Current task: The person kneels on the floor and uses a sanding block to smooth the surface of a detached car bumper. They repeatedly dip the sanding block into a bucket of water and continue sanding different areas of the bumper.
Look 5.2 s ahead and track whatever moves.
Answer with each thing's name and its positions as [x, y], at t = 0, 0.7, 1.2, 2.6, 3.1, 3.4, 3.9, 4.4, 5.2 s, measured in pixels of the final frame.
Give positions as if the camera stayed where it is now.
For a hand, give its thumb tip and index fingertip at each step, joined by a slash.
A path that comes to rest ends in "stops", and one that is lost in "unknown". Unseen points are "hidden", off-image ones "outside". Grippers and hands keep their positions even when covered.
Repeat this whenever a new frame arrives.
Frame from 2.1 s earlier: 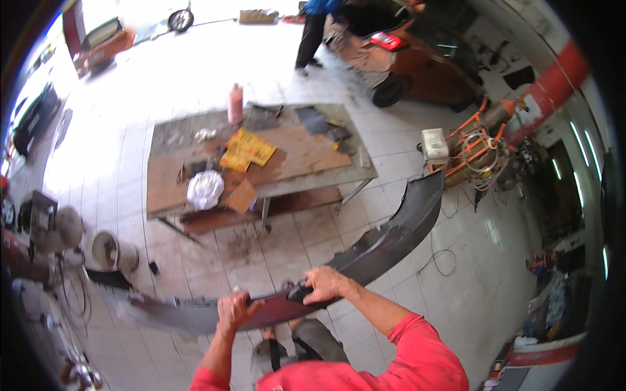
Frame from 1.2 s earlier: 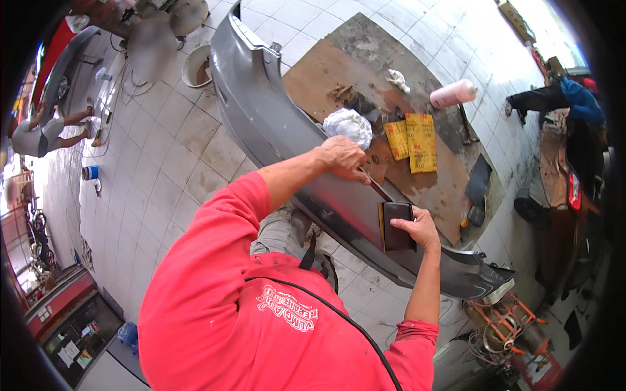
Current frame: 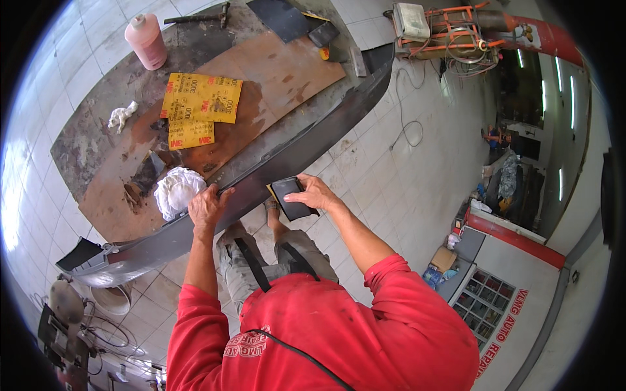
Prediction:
gray car bumper: [252, 189] [258, 165] [241, 167] [193, 163] stops
large black and yellow sanding block: [291, 198] [316, 198] [352, 201] [300, 245] [157, 326] [155, 353] [155, 340] [144, 337] [144, 356]
left hand: [234, 188]/[216, 196] [256, 146]/[237, 153] [255, 156]/[234, 162] [246, 348]/[246, 347] [194, 354]/[192, 350] [140, 362]/[140, 346] [154, 348]/[142, 330] [135, 343]/[140, 332] [133, 361]/[138, 350]
right hand: [286, 198]/[290, 186] [316, 197]/[316, 189] [351, 204]/[353, 197] [293, 254]/[294, 243] [154, 337]/[150, 326] [148, 365]/[145, 357] [142, 340]/[146, 331] [150, 354]/[146, 334] [185, 357]/[177, 336]

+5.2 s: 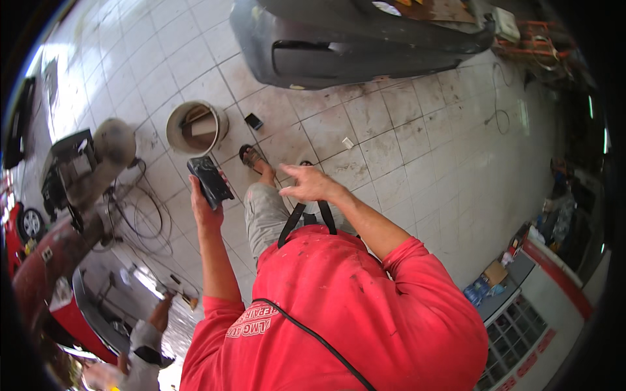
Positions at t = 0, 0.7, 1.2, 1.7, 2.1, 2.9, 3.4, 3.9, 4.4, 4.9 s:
large black and yellow sanding block: [210, 182] [265, 143] [276, 119] stops
small black sanding block with sandpaper: [253, 121] [253, 121] [253, 121] [259, 113] [190, 106] [207, 71] [223, 43] [249, 31] [244, 47] [243, 78]
left hand: [190, 178]/[209, 169] [273, 143]/[258, 131] [262, 119]/[251, 114] [250, 112]/[250, 111] [189, 106]/[185, 103] [210, 138]/[210, 136] [237, 43]/[236, 33] [287, 32]/[261, 14] [274, 44]/[248, 29] [269, 64]/[250, 56]
right hand: [283, 194]/[284, 164] [357, 25]/[373, 12] unknown

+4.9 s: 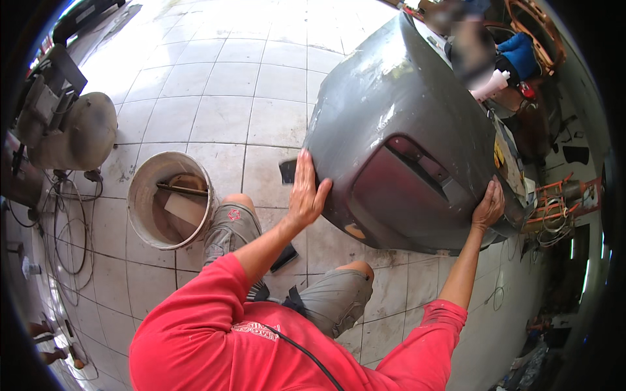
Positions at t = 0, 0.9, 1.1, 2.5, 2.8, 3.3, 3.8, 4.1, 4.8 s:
small black sanding block with sandpaper: [291, 171] [295, 179] [339, 109] [337, 130] [330, 120] [317, 158] [304, 161] [354, 67] [302, 132]
left hand: [335, 175]/[314, 146] [338, 186]/[318, 152] [391, 148]/[369, 101] [365, 183]/[364, 131] [368, 160]/[350, 112] [358, 193]/[341, 151] [346, 184]/[320, 145] [407, 100]/[376, 58] [336, 139]/[317, 117]
right hand: [494, 183]/[496, 177] [495, 188]/[496, 181] [492, 186]/[494, 180] [483, 175]/[490, 173] [486, 175]/[492, 173] [483, 174]/[490, 172] [487, 177]/[493, 174] [487, 175]/[492, 172] [492, 182]/[495, 177]

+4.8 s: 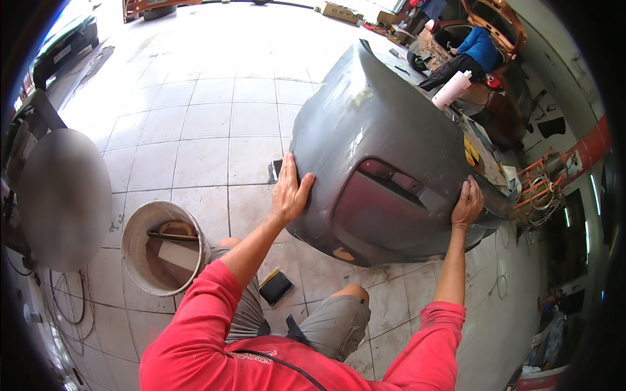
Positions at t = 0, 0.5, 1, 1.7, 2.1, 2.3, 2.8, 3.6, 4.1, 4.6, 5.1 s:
small black sanding block with sandpaper: [278, 170] [281, 141] [285, 142] [338, 65] [329, 97] [311, 133] [312, 168] [329, 156] [345, 137] [373, 128] [440, 168]
left hand: [310, 172]/[289, 153] [303, 132]/[291, 123] [306, 135]/[295, 126] [362, 86]/[363, 60] [369, 123]/[350, 84] [348, 161]/[333, 122] [351, 204]/[336, 165] [332, 150]/[336, 146] [351, 148]/[349, 138] [379, 135]/[380, 124] [438, 206]/[451, 179]
right hand: [467, 182]/[470, 176] [465, 183]/[469, 177] [466, 184]/[471, 178] [463, 179]/[467, 172] [464, 180]/[469, 174] [464, 179]/[467, 173] [460, 175]/[465, 171] [455, 172]/[464, 167] [463, 175]/[468, 175] [463, 176]/[468, 176] [456, 172]/[463, 166]

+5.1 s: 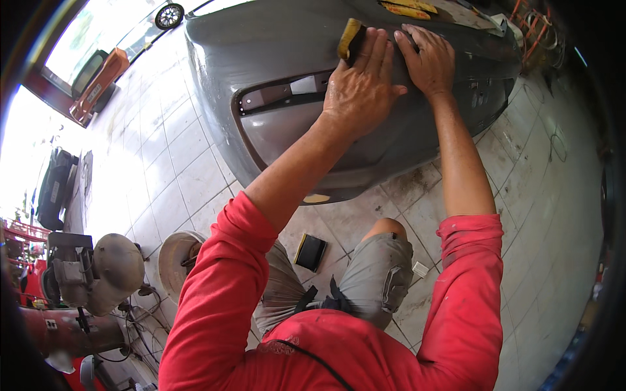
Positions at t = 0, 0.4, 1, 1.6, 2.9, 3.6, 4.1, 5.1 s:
small black sanding block with sandpaper: [354, 42] [315, 44] [254, 206] [229, 140] [243, 183] [197, 35] [185, 62] [205, 95]
left hand: [390, 85]/[380, 43] [381, 88]/[354, 36] [287, 196]/[251, 186] [240, 124]/[234, 120] [276, 179]/[248, 163] [227, 14]/[196, 2] [211, 45]/[195, 35] [268, 93]/[227, 67]
right hand: [395, 34]/[406, 24] [405, 39]/[410, 30] [417, 34]/[419, 26] [375, 7]/[391, 7] [397, 12]/[407, 11] [378, 20]/[391, 14] [359, 20]/[378, 9] [351, 25]/[376, 14]

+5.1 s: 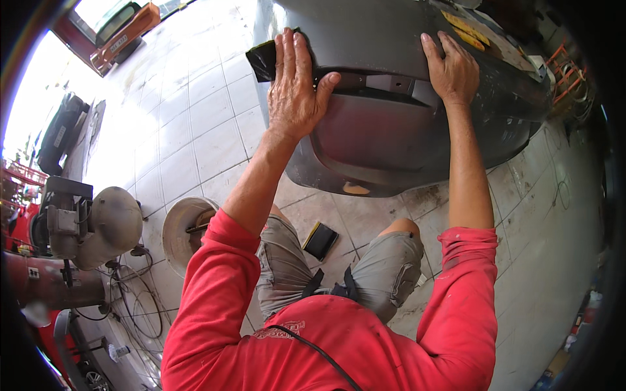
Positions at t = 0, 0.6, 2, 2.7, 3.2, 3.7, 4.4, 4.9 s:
small black sanding block with sandpaper: [267, 61] [286, 155] hidden [220, 247] [224, 216] [232, 169] [224, 216] [221, 239]
small white soap-like bar: [422, 280] hidden [407, 273] [421, 217] [305, 212] [260, 184] hidden hidden
left hand: [335, 77]/[297, 39] [333, 168]/[313, 138] [297, 103]/[284, 76] [224, 240]/[227, 236] [225, 226]/[231, 229] [225, 164]/[229, 165] [237, 252]/[242, 245] [210, 224]/[215, 224]
right hand: [422, 38]/[441, 33] [423, 37]/[440, 35] [408, 276]/[414, 268] [424, 222]/[426, 197] [312, 193]/[300, 199] [252, 171]/[248, 173] [455, 9]/[471, 15] [359, 22]/[383, 1]

